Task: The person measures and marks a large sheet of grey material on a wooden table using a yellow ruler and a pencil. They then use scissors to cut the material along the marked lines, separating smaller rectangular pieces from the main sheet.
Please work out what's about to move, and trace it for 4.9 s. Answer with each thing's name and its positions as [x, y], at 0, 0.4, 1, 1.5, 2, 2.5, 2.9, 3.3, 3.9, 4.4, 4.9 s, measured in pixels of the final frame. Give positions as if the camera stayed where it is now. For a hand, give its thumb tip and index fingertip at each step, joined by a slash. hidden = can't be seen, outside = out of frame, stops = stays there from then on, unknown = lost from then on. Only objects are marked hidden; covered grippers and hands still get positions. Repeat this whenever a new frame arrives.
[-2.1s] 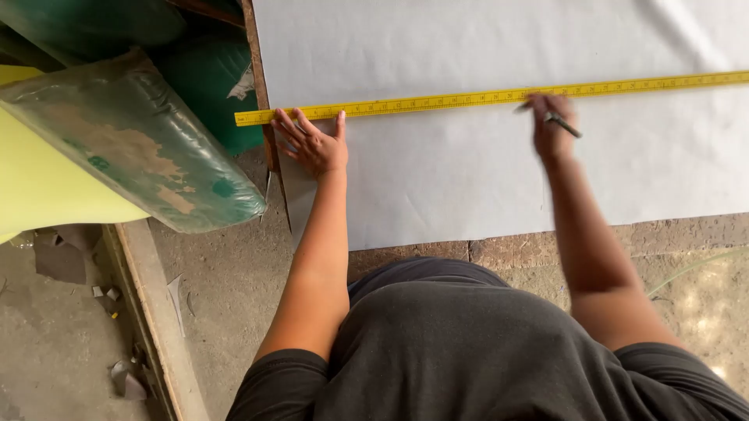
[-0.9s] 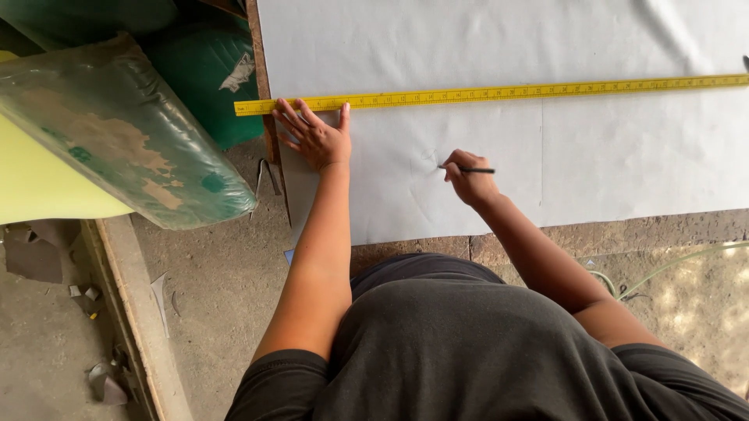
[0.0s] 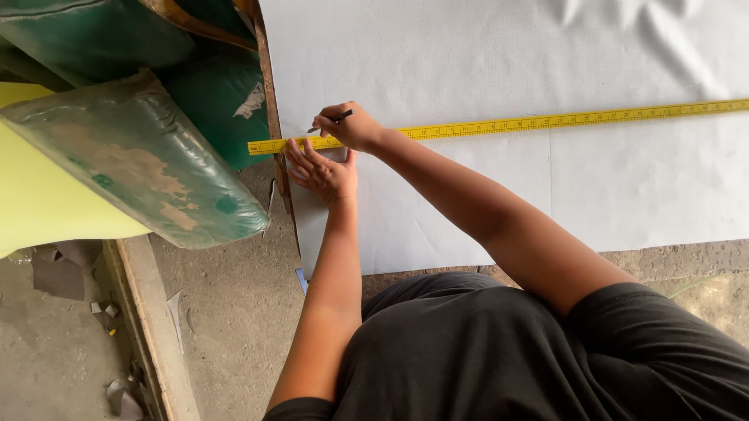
long yellow ruler: [521, 123] [516, 126] [494, 132] [470, 136] [472, 133] [603, 124] [719, 108] outside stops
black pencil: [331, 120] [439, 140] [639, 349] [529, 325] [609, 339] outside outside outside stops
dark-handled scissors: hidden hidden outside outside outside outside outside outside outside [608, 167] [566, 298]
left hand: [350, 147]/[306, 139] [351, 143]/[302, 140] [335, 133]/[293, 129] [342, 118]/[299, 109] [439, 212]/[435, 194] [545, 252]/[534, 219] [553, 256]/[543, 219] [559, 251]/[548, 214] [556, 251]/[544, 209] [519, 248]/[527, 222] [522, 251]/[526, 224]
right hand: [315, 117]/[315, 126] [439, 124]/[432, 127] [555, 135]/[551, 134] [503, 175]/[511, 167] [515, 154]/[529, 144] [645, 145]/[671, 141] unknown

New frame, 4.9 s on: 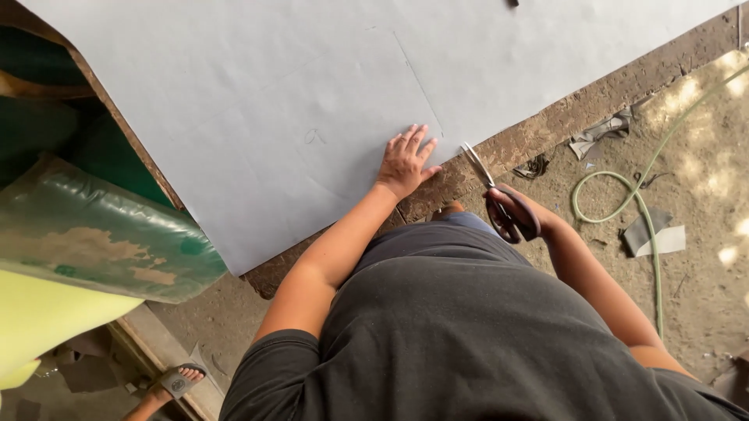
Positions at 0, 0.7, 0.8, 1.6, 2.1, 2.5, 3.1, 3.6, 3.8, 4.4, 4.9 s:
dark-handled scissors: [496, 193] [471, 183] [469, 181] [451, 145] [432, 111] [423, 85] [393, 45] [405, 12] outside outside outside
rectangular grey piece with black reverse: hidden hidden hidden [312, 160] [302, 162] [306, 164] [299, 155] [291, 158] [293, 152] [298, 156] [295, 161]
left hand: [443, 168]/[435, 141] [439, 157]/[439, 155] [439, 154]/[438, 156] [440, 155]/[438, 156] [436, 159]/[437, 159] [437, 166]/[438, 166] [429, 158]/[428, 157] [417, 129]/[405, 93] [417, 126]/[420, 103] [425, 127]/[426, 105] [426, 127]/[427, 102]
right hand: [489, 188]/[484, 202] [460, 181]/[458, 193] [459, 179]/[459, 190] [441, 137]/[446, 147] [418, 103]/[428, 116] [410, 73]/[426, 89] [384, 36]/[405, 58] [409, 35]/[429, 43] [411, 11]/[417, 11] [391, 25]/[391, 19] [370, 42]/[366, 36]

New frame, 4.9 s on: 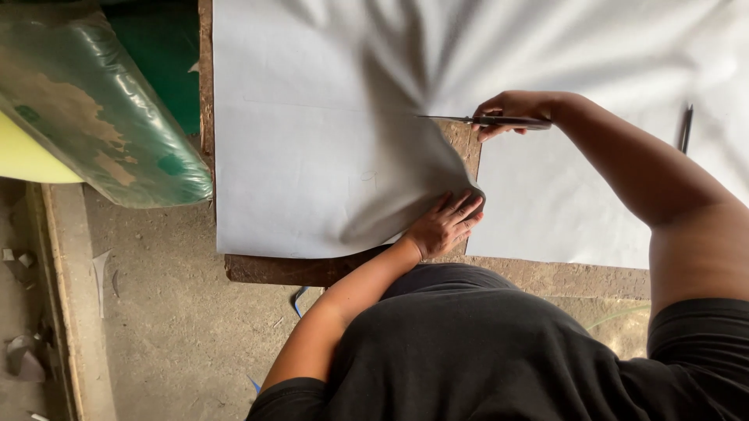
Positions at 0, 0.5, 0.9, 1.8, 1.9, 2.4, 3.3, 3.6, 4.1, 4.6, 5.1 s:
dark-handled scissors: [482, 120] [430, 116] [385, 110] [208, 97] [220, 107] [607, 232] [654, 197] stops
rectangular grey piece with black reverse: [342, 185] [334, 182] [330, 179] [333, 180] [334, 186] [394, 195] [466, 204] [619, 183] [593, 151] [507, 184] [544, 198]
left hand: [471, 231]/[486, 214] [473, 234]/[486, 220] [475, 232]/[489, 219] [475, 234]/[489, 222] [468, 226]/[475, 215] [555, 154]/[549, 139] [403, 260]/[400, 250] outside [458, 213]/[442, 201] [385, 226]/[371, 219] [573, 210]/[564, 183]
right hand: [478, 144]/[474, 132] [418, 136]/[419, 124] [367, 136]/[371, 120] [177, 123]/[198, 112] [205, 139]/[204, 111] [603, 227]/[603, 234] [659, 212]/[664, 197] [558, 213]/[553, 207] [698, 212]/[666, 200] [594, 210]/[624, 200] [587, 225]/[599, 217]

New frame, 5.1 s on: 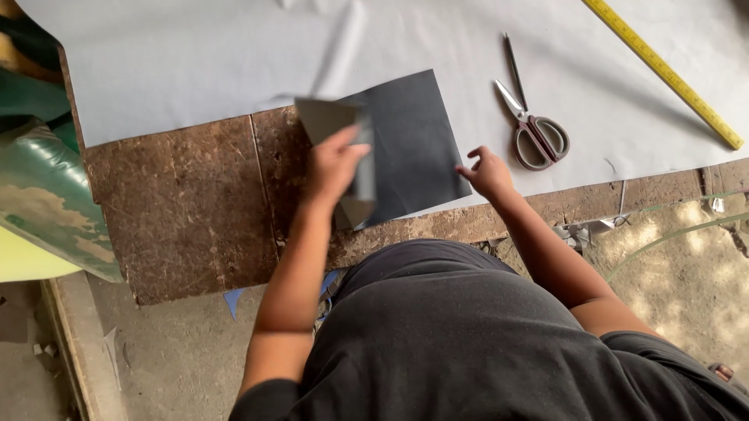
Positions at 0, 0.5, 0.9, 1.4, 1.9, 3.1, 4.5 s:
dark-handled scissors: [529, 126] [529, 126] [529, 126] [529, 126] [529, 126] [525, 127] [475, 176]
rectangular grey piece with black reverse: [380, 150] [392, 147] [393, 150] [395, 148] [381, 172] [379, 177] [391, 172]
left hand: [371, 146]/[360, 125] [371, 160]/[361, 135] [374, 162]/[363, 139] [368, 151]/[354, 129] [335, 160]/[325, 135] [437, 151]/[434, 151] [453, 170]/[466, 153]
right hand: [456, 167]/[471, 157] [452, 156]/[456, 158] [453, 161]/[460, 155] [453, 141]/[455, 145] [436, 191]/[437, 193] [514, 157]/[522, 134] [465, 156]/[465, 178]

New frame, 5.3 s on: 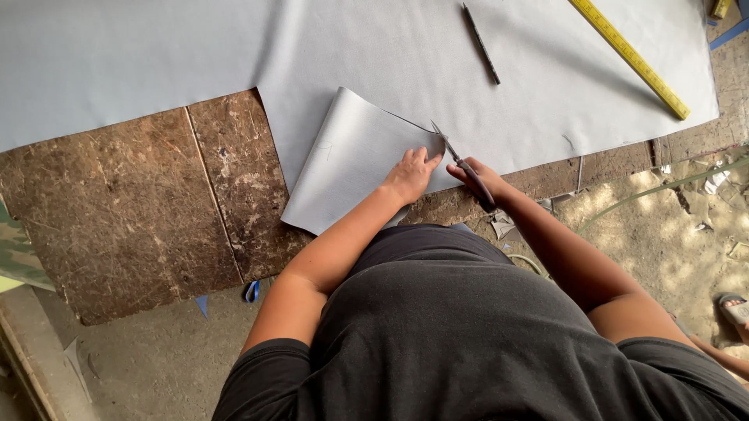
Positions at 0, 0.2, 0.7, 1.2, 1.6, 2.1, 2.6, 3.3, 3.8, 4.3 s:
long yellow ruler: [588, 11] [588, 11] [588, 11] [588, 11] [588, 11] [588, 11] outside [555, 165] [539, 165] [538, 135]
dark-handled scissors: [463, 167] [469, 167] [471, 163] [462, 108] outside [647, 17] [657, 24] stops
rectangular grey piece with black reverse: [357, 161] [357, 162] [358, 160] [381, 157] outside hidden hidden hidden hidden hidden
tiny grey scrap: hidden hidden hidden hidden [451, 130] [451, 130] [518, 170] [526, 173] stops
left hand: [425, 168]/[443, 155] [423, 168]/[440, 157] [425, 171]/[442, 161] [449, 163]/[458, 145] [448, 124]/[446, 104] [434, 146]/[409, 127] [505, 159]/[530, 147] [291, 209]/[269, 199] [293, 208]/[265, 200] [298, 203]/[261, 194]
right hand: [445, 165]/[454, 172] [451, 168]/[462, 175] [453, 170]/[466, 171] [443, 127]/[450, 109] outside [647, 13]/[671, 6] [569, 37]/[581, 22] [632, 123]/[632, 104] [623, 132]/[619, 112] [482, 48]/[474, 42]

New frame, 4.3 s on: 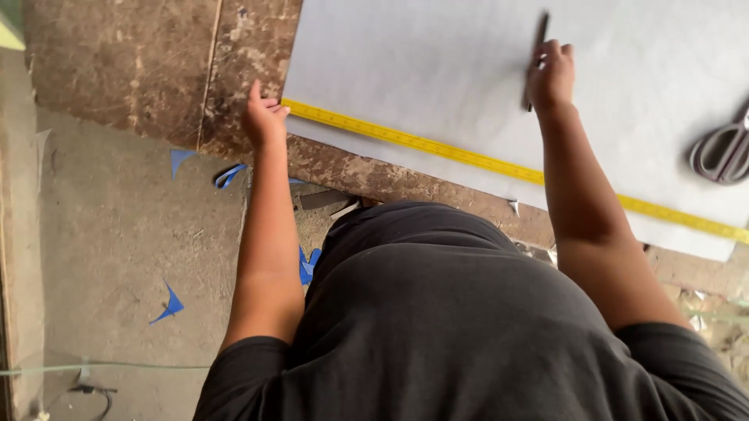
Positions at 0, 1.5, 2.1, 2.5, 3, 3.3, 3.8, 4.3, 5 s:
long yellow ruler: [532, 175] [548, 177] [527, 181] [525, 179] [528, 183] [584, 158] [555, 59] [574, 72] [576, 71]
black pencil: [537, 61] [523, 155] outside [747, 226] [716, 227] [666, 235] [672, 140] [549, 40] [550, 26]
left hand: [285, 111]/[255, 81] [284, 106]/[263, 84] [284, 109]/[265, 95] [281, 106]/[269, 92] [277, 111]/[273, 90] [297, 79]/[290, 58] [298, 22]/[292, 0] [304, 16]/outside [305, 14]/outside
right hand: [541, 65]/[537, 54] [494, 149]/[487, 149] [706, 220]/[708, 224] [694, 214]/[697, 218] [689, 201]/[690, 210] [650, 196]/[667, 192] [659, 127]/[672, 113] [514, 47]/[512, 45] [514, 46]/[519, 48]

